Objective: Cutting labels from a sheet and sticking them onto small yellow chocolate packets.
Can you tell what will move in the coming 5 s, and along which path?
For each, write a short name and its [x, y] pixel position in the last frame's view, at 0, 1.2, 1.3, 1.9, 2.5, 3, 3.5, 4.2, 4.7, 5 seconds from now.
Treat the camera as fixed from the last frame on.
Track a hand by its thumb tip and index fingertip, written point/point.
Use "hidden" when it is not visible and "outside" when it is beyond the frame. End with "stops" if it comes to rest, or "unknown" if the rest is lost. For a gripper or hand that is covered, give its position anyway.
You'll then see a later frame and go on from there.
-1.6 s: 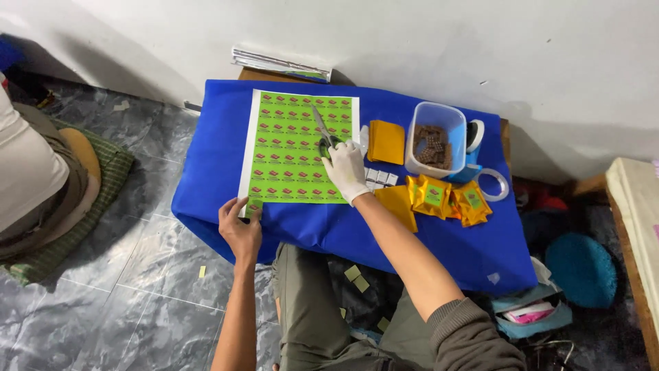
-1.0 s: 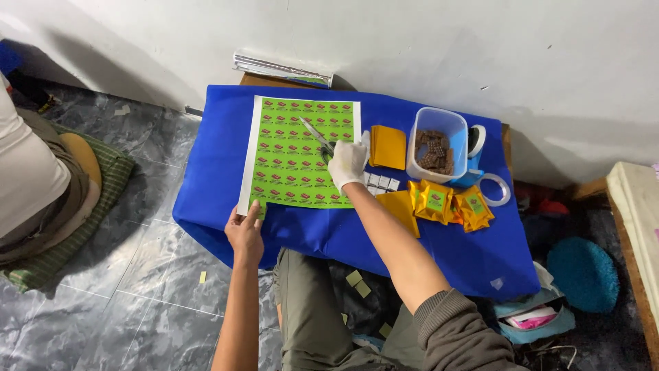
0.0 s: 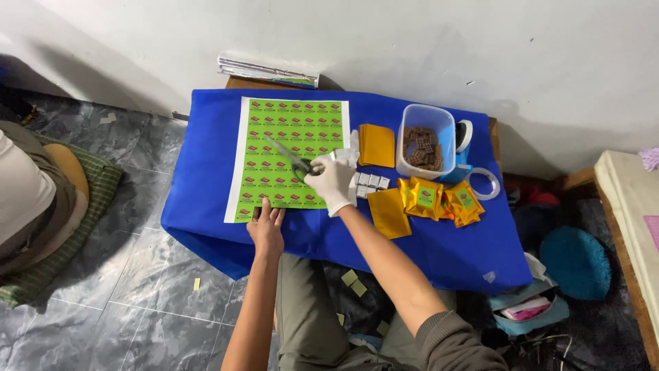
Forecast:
green label sheet: [291, 154] [286, 151] [286, 151] [286, 151] [277, 161] [273, 169] [266, 172] [264, 160] [279, 149] [300, 153]
black-handled scissors: [293, 160] [283, 163] [283, 163] [283, 163] [283, 163] [271, 180] [272, 192] [306, 179] [361, 198] [376, 205]
pile of silver foil wrappers: [343, 157] [330, 161] [330, 161] [330, 157] [338, 153] [347, 154] [347, 154] [347, 154] [347, 154] hidden
left hand: [267, 197]/[260, 203] [263, 200]/[262, 199] [262, 200]/[261, 198] [262, 203]/[261, 201] [251, 216]/[250, 213] [259, 205]/[245, 208] [248, 210]/[243, 209] [243, 209]/[237, 209] [260, 202]/[254, 201] [281, 199]/[276, 198]
right hand: [307, 174]/[311, 163] [320, 170]/[333, 163] [328, 170]/[335, 163] [331, 157]/[333, 155] [330, 160]/[334, 161] [283, 196]/[285, 185] [288, 204]/[288, 190] [310, 200]/[310, 177] [348, 215]/[354, 191] [366, 221]/[372, 200]

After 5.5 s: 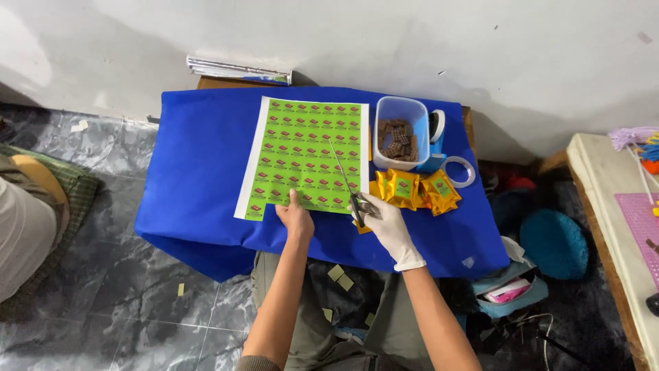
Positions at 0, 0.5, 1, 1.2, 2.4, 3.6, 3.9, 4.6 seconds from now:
black-handled scissors: [351, 193] [338, 208] [294, 204] [294, 203] [274, 205] stops
left hand: [290, 194]/[287, 194] [257, 205]/[254, 208] [261, 207]/[256, 209] stops
right hand: [351, 213]/[355, 192] [347, 223]/[344, 206] [317, 208]/[319, 209] [316, 208]/[318, 209] [299, 208]/[302, 209] stops

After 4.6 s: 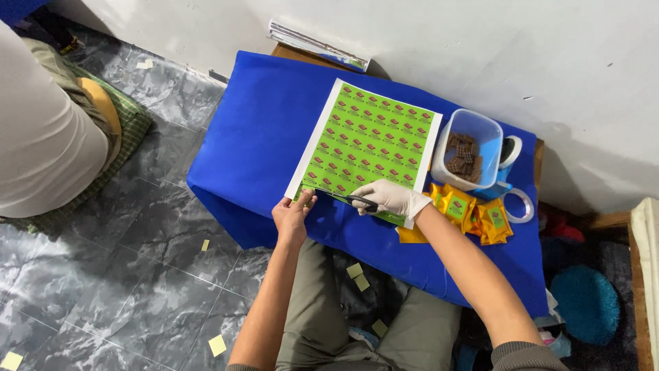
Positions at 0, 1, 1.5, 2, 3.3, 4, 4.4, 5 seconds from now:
black-handled scissors: [341, 197] [331, 193] [330, 193] [330, 194] [328, 193] [327, 193] [328, 193] [337, 212]
small green label: hidden [304, 195] [305, 195] [306, 196] [307, 198] [306, 198] [306, 197] [295, 208]
left hand: [312, 190]/[303, 190] [313, 190]/[307, 189] [313, 190]/[308, 189] [314, 190]/[307, 190] [304, 191]/[308, 193] [304, 191]/[307, 192] [303, 189]/[306, 192] [290, 200]/[293, 202]
right hand: [351, 206]/[351, 201] [338, 200]/[339, 199] [338, 200]/[339, 199] [334, 200]/[335, 199] [335, 200]/[335, 199] [333, 200]/[334, 198] [335, 201]/[335, 198] [338, 220]/[339, 211]

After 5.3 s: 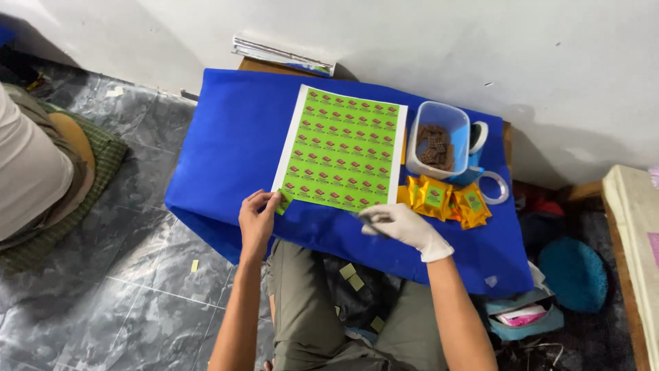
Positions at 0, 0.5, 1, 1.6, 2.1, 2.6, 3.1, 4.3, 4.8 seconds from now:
green label sheet: [343, 150] [348, 152] [348, 151] [286, 128] [262, 149] [268, 142] [276, 140] stops
black-handled scissors: [368, 220] [382, 178] [385, 173] [364, 172] [340, 183] [322, 177] [322, 186] stops
small green label: [282, 202] [291, 175] [295, 163] [225, 148] [199, 160] [213, 162] [226, 165] stops
left hand: [277, 191]/[279, 195] [290, 169]/[289, 170] [297, 159]/[297, 160] [225, 141]/[226, 141] [201, 156]/[198, 157] [214, 158]/[213, 159] [229, 161]/[226, 159] stops
right hand: [368, 228]/[359, 217] [378, 187]/[385, 181] [381, 183]/[392, 178] [357, 184]/[362, 177] [332, 201]/[344, 192] [317, 197]/[334, 186] [328, 190]/[327, 192] [335, 147]/[346, 141] [347, 146]/[353, 132]

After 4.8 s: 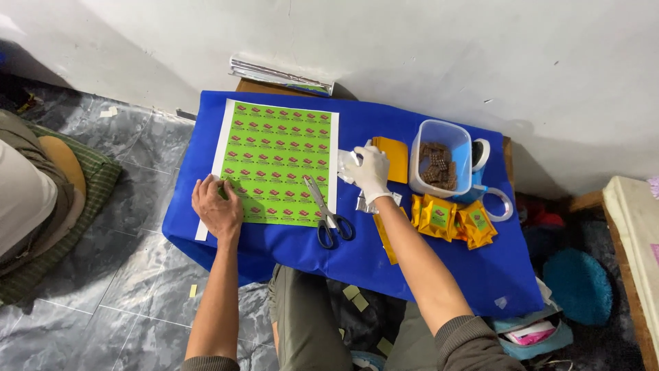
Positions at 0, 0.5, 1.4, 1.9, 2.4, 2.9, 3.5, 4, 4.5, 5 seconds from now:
small green label: [224, 191] [223, 190] [384, 249] [413, 270] [426, 289] [448, 288] [443, 280] [439, 280] [440, 279] [434, 280]
left hand: [227, 183]/[224, 184] [226, 183]/[224, 183] [384, 242]/[380, 248] [413, 260]/[411, 259] [429, 271]/[427, 281] [457, 290]/[449, 281] [448, 278]/[441, 280] [445, 282]/[437, 279] stops
right hand: [348, 164]/[354, 150] [337, 171]/[342, 160] [389, 250]/[389, 243] [422, 264]/[417, 266] [440, 284]/[436, 288] [467, 287]/[458, 287] [451, 301]/[449, 296] [447, 301]/[446, 298] [449, 301]/[448, 300] [442, 299]/[443, 295]

